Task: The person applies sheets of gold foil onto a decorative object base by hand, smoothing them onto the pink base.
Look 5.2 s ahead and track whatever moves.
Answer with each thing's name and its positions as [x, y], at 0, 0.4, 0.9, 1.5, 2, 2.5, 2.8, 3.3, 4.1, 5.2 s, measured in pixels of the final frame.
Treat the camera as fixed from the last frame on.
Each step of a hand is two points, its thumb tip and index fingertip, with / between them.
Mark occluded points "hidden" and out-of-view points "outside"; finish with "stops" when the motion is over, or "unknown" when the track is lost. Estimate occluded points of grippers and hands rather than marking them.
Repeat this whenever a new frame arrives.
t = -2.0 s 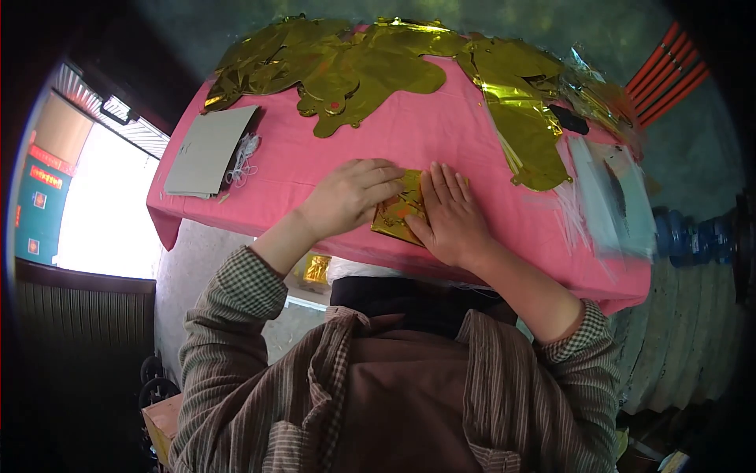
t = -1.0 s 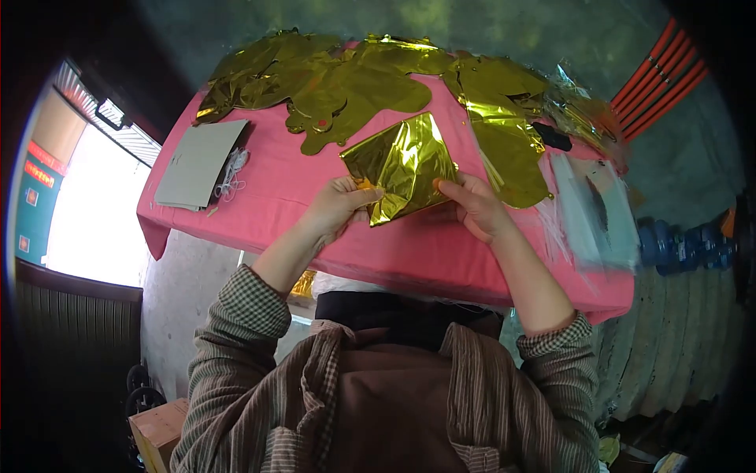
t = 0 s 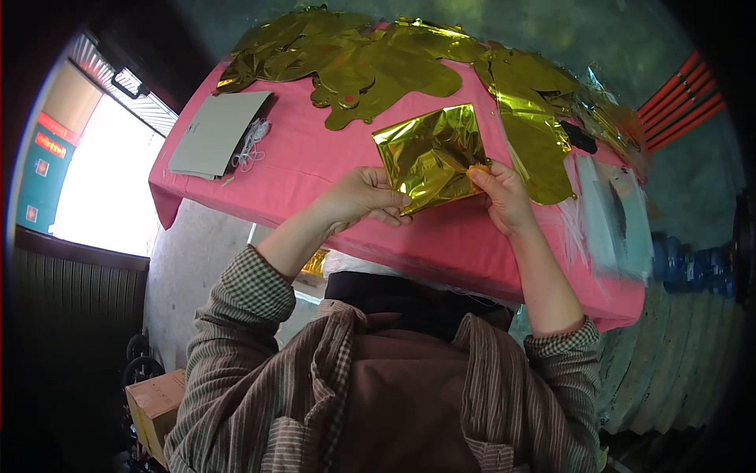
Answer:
folded gold foil sheet: [431, 158] [430, 161] [423, 180] [421, 207] [434, 178] [433, 216] [431, 230] [434, 233] stops
left hand: [406, 195]/[412, 193] [406, 198]/[411, 194] [397, 173]/[407, 167] [408, 177]/[411, 168] [421, 183]/[434, 156] [409, 254]/[428, 231] [437, 228]/[450, 211] stops
right hand: [473, 171]/[467, 165] [473, 173]/[467, 168] [469, 182]/[462, 178] [463, 195]/[453, 196] [495, 191]/[479, 171] [465, 246]/[454, 230] [466, 250]/[454, 233] [467, 259]/[465, 241] [462, 263]/[461, 247] [462, 253]/[462, 244]

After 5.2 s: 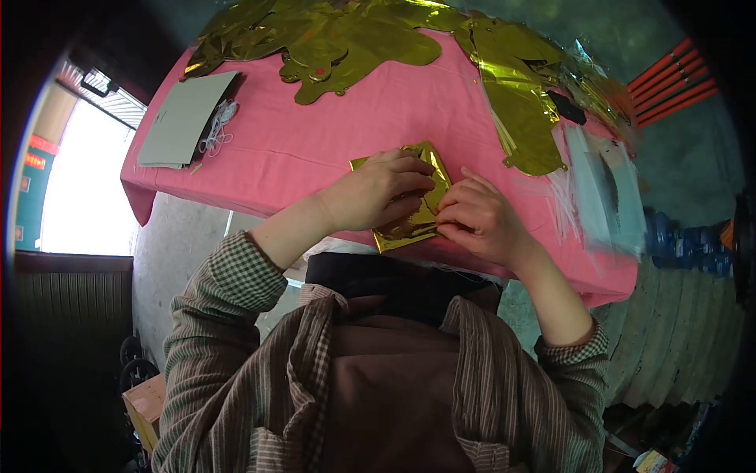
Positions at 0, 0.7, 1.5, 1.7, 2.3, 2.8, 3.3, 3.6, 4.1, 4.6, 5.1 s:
folded gold foil sheet: [419, 203] [418, 204] [418, 204] [418, 203] [418, 203] [417, 204] [421, 204] [424, 201] [417, 201] [406, 204] [404, 199]
right hand: [446, 228]/[446, 219] [447, 225]/[447, 217] [445, 230]/[448, 224] [447, 232]/[448, 224] [452, 235]/[449, 226] [453, 234]/[450, 225] [454, 261]/[448, 232] [481, 246]/[471, 217] [449, 266]/[444, 217] [427, 249]/[431, 194] [432, 246]/[430, 193]

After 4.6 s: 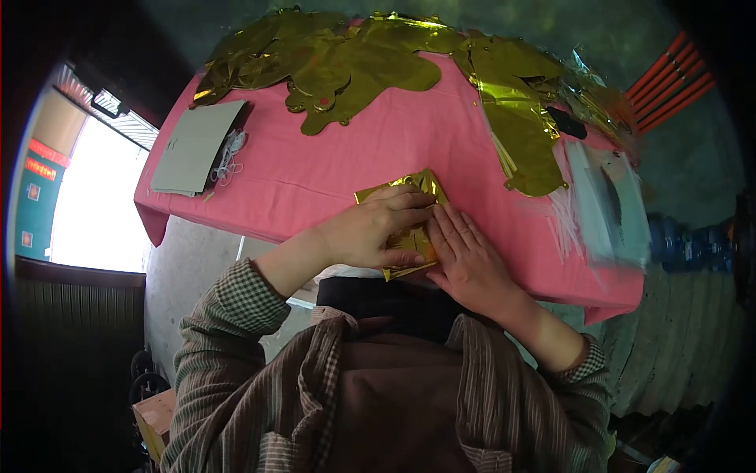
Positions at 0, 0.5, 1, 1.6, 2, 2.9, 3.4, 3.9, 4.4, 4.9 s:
folded gold foil sheet: [409, 232] [407, 227] [407, 227] [417, 208] [434, 163] stops
left hand: [416, 261]/[432, 213] [400, 213]/[418, 185] [395, 216]/[415, 185] [405, 234]/[428, 202] [422, 164]/[424, 165] [267, 145]/[261, 133] [210, 144]/[206, 150] [239, 119]/[225, 102] [234, 116]/[228, 100] [231, 112]/[226, 96]
right hand: [431, 274]/[433, 221] [436, 271]/[432, 220] [429, 265]/[431, 223] [449, 237]/[439, 211] [492, 156]/[467, 159] [468, 163]/[460, 162] [469, 164]/[461, 164] [468, 165]/[459, 164] [469, 162]/[465, 165] [469, 163]/[466, 164]

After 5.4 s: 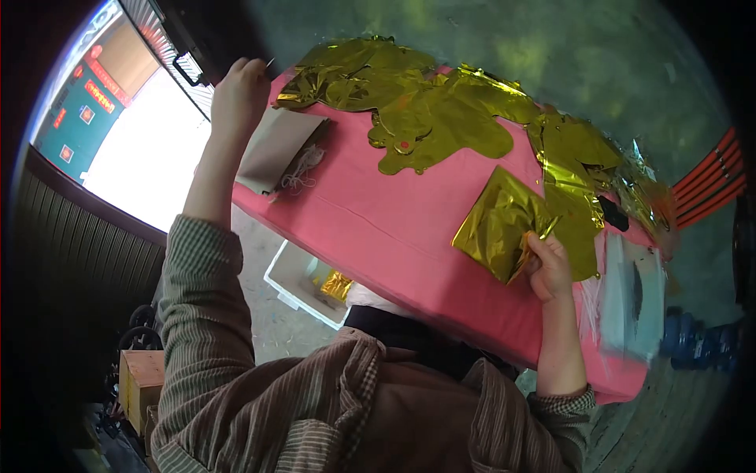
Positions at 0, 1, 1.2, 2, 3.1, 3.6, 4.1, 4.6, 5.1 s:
folded gold foil sheet: [503, 223] [531, 213] [532, 213] [503, 228] [451, 253] stops
grey cardboard backing card: [262, 92] [436, 256] stops
left hand: [268, 80]/[269, 74] [326, 156]/[317, 156] [321, 152]/[316, 154] [410, 246]/[411, 236] [438, 280]/[458, 248] [436, 279]/[456, 249] [435, 279]/[459, 242] [437, 281]/[455, 248] [452, 287]/[456, 248]
right hand: [533, 234]/[527, 234] [553, 227]/[549, 220] [555, 230]/[551, 222] [536, 233]/[528, 225] [478, 246]/[466, 242] [483, 254]/[481, 250] [475, 252]/[474, 248] [476, 259]/[485, 237] [476, 260]/[488, 228]

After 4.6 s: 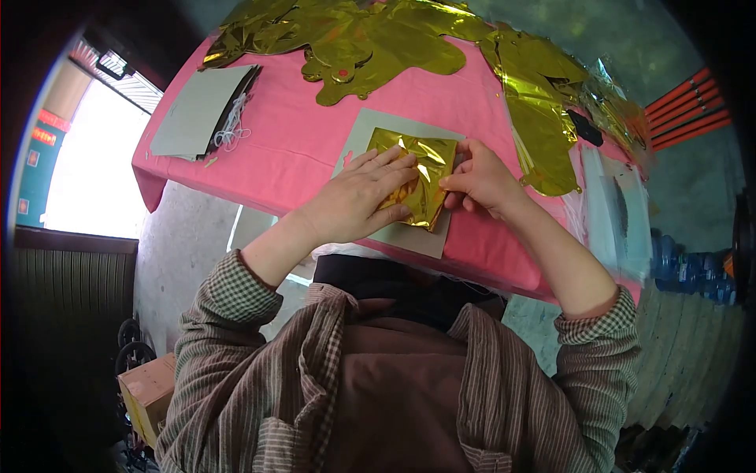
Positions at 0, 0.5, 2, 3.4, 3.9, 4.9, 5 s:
folded gold foil sheet: [413, 177] [415, 175] [405, 171] [406, 175] [413, 178] [432, 121] [431, 143]
left hand: [401, 211]/[415, 170] [419, 215]/[416, 171] [405, 225]/[421, 210] [410, 223]/[430, 177] [409, 227]/[431, 173] [406, 103]/[402, 77] [405, 118]/[408, 107]

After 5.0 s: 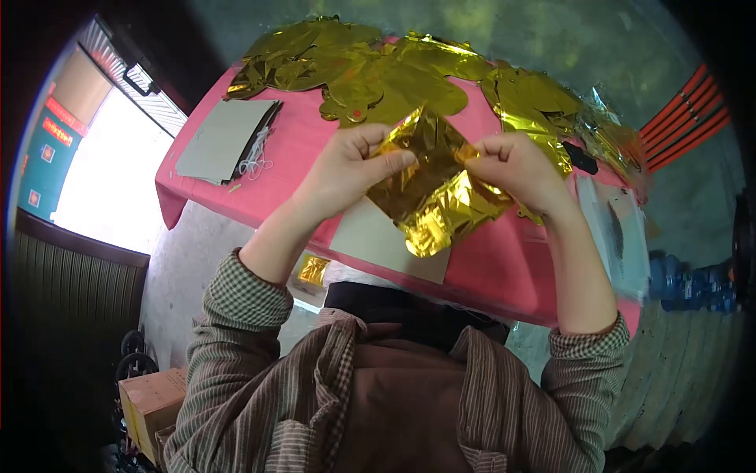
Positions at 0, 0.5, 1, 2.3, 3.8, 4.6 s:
folded gold foil sheet: [432, 180] [431, 218] [425, 214] [430, 228] [422, 199] [422, 198]
left hand: [410, 159]/[414, 149] [430, 170]/[433, 177] [418, 160]/[425, 167] [412, 169]/[420, 179] [400, 170]/[410, 169] [396, 228]/[417, 203]
right hand: [467, 163]/[470, 174] [458, 199]/[465, 211] [456, 192]/[461, 199] [462, 207]/[464, 210] [470, 180]/[463, 176] [453, 173]/[444, 185]

